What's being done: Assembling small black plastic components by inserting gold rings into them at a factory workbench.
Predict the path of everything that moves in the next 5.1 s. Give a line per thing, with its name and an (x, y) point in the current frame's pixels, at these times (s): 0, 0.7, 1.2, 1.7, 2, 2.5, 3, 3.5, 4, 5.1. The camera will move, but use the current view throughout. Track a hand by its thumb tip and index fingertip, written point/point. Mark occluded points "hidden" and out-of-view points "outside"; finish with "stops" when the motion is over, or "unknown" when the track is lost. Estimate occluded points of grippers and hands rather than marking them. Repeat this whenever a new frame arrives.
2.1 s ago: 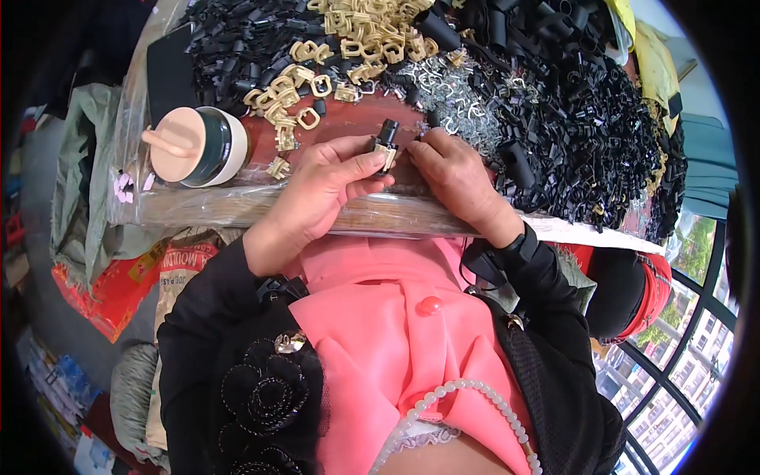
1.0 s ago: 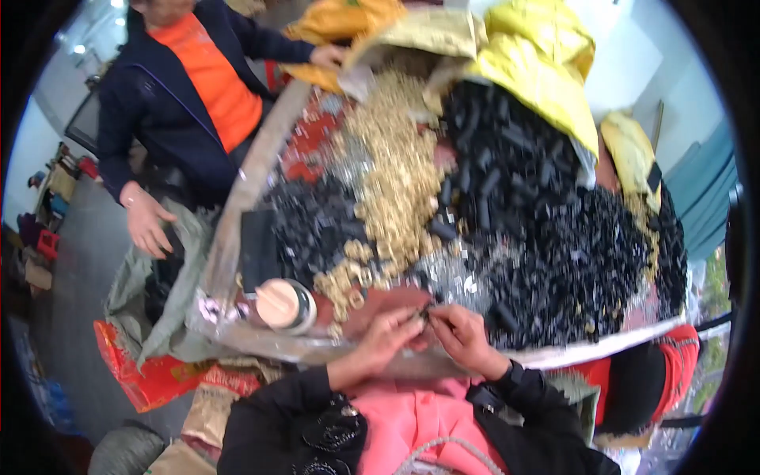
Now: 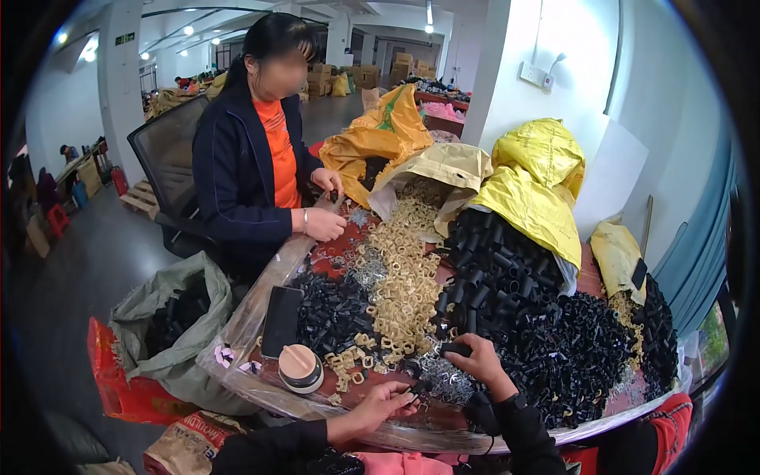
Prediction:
black and gold latch assembly: (416, 389) (417, 407) (419, 404) (420, 407) (416, 412) (412, 411) (418, 408) (421, 406) (422, 400) hidden
black cylindrical housing with strap: (456, 350) (440, 401) (450, 394) (447, 407) (442, 415) (436, 417) (438, 417) (438, 417) (436, 411) hidden
left hand: (410, 395)/(415, 392) (416, 413)/(422, 400) (418, 400)/(422, 390) (422, 405)/(425, 402) (419, 413)/(422, 409) (420, 419)/(420, 402) (423, 422)/(414, 386) (422, 420)/(416, 392) (422, 410)/(423, 393) (423, 421)/(429, 410)
right hand: (450, 355)/(458, 341) (438, 382)/(424, 393) (459, 394)/(455, 388) (454, 406)/(447, 401) (443, 421)/(442, 408) (428, 427)/(430, 408) (449, 425)/(430, 395) (462, 415)/(421, 392) (461, 400)/(422, 386) (547, 470)/(540, 468)

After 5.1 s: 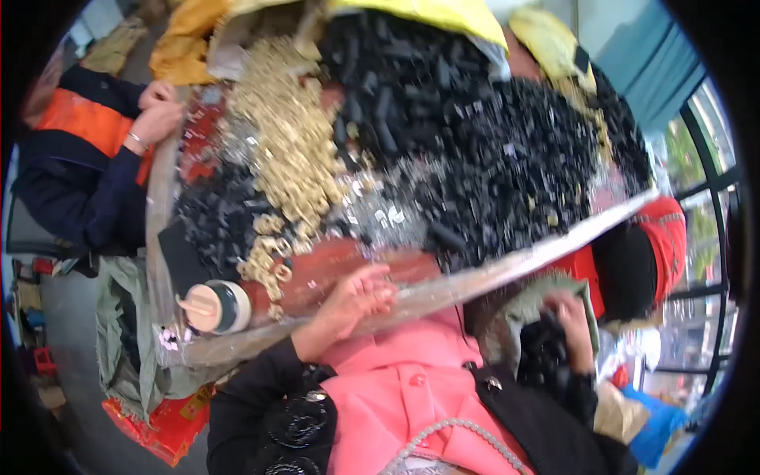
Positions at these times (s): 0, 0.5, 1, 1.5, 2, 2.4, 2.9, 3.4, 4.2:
black plastic latch body with stem: hidden hidden hidden (387, 287) (380, 281) (378, 283) (383, 282) (383, 284) (369, 273)
left hand: (388, 293)/(391, 273) (391, 296)/(397, 273) (384, 299)/(395, 276) (383, 285)/(397, 273) (374, 288)/(386, 274) (370, 285)/(384, 273) (373, 283)/(390, 277) (372, 285)/(387, 279) (358, 277)/(370, 269)
right hand: (557, 311)/(547, 306) (509, 239)/(515, 225) (469, 196)/(473, 184) (408, 294)/(400, 283) (451, 265)/(448, 241) (469, 242)/(472, 216) (427, 203)/(423, 187) (410, 206)/(414, 200) (410, 198)/(412, 196)

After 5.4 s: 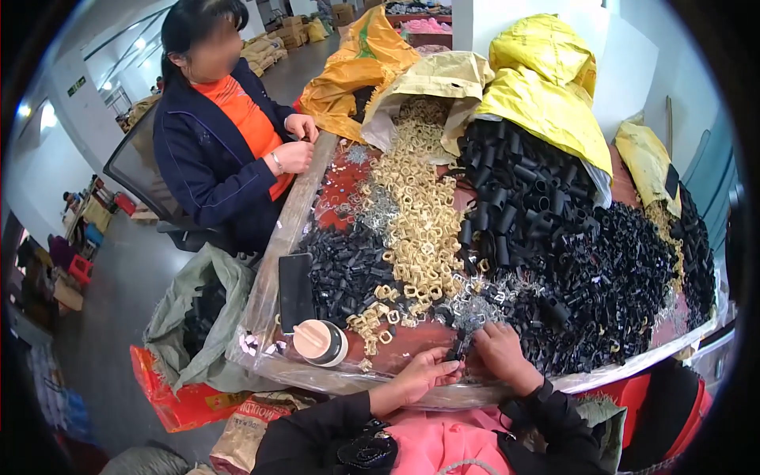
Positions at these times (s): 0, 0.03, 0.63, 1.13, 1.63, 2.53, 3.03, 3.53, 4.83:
black plastic latch body with stem: (456, 349) (456, 351) (468, 354) (479, 346) (474, 348) (454, 361) (472, 369) (475, 366) (473, 388)
left hand: (455, 363)/(460, 357) (456, 363)/(460, 357) (473, 361)/(473, 348) (467, 359)/(470, 348) (482, 351)/(483, 339) (467, 365)/(464, 359) (482, 373)/(479, 364) (485, 375)/(484, 366) (471, 390)/(476, 390)
right hand: (481, 340)/(485, 339) (481, 340)/(485, 339) (485, 343)/(489, 341) (490, 343)/(492, 341) (488, 344)/(489, 340) (473, 363)/(471, 360) (488, 373)/(486, 376) (491, 372)/(491, 375) (476, 398)/(478, 394)

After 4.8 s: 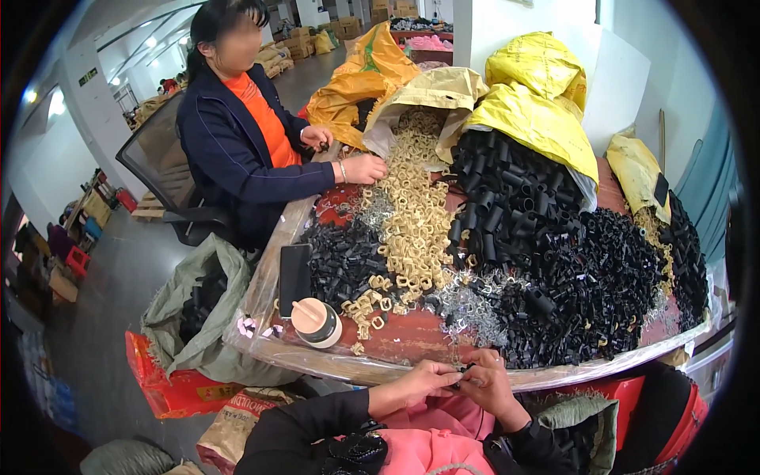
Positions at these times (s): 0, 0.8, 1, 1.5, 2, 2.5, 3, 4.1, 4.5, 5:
black plastic latch body with stem: (461, 373) (411, 346) (408, 344) (408, 340) (411, 346) (413, 335) (429, 351) (437, 344) stops
left hand: (459, 374)/(464, 376) (401, 347)/(411, 345) (396, 346)/(407, 345) (396, 341)/(408, 339) (398, 348)/(410, 345) (403, 338)/(416, 332) (417, 356)/(427, 348) (426, 347)/(438, 342) stops
right hand: (464, 383)/(466, 378) (432, 323)/(429, 313) (424, 315)/(422, 308) (432, 309)/(430, 303) (422, 312)/(422, 309) (429, 332)/(421, 332) (439, 350)/(436, 350) (448, 341)/(449, 343) (451, 346)/(453, 348) (447, 350)/(447, 353)

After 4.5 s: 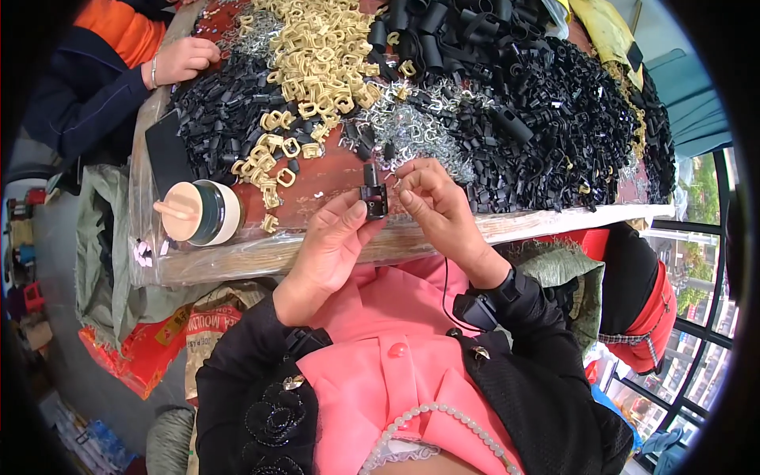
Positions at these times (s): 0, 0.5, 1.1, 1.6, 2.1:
black plastic latch body with stem: (373, 195) (372, 198) (378, 207) (379, 204) (352, 204)
small silver metal clip: (398, 185) (389, 210) (382, 218) hidden hidden
left hand: (359, 203)/(373, 191) (356, 205)/(377, 194) (364, 217)/(378, 204) (367, 217)/(380, 208) (340, 216)/(355, 205)
right hand: (402, 194)/(404, 197) (398, 203)/(398, 207) (392, 213)/(398, 205) (393, 220)/(394, 216) (360, 218)/(362, 197)

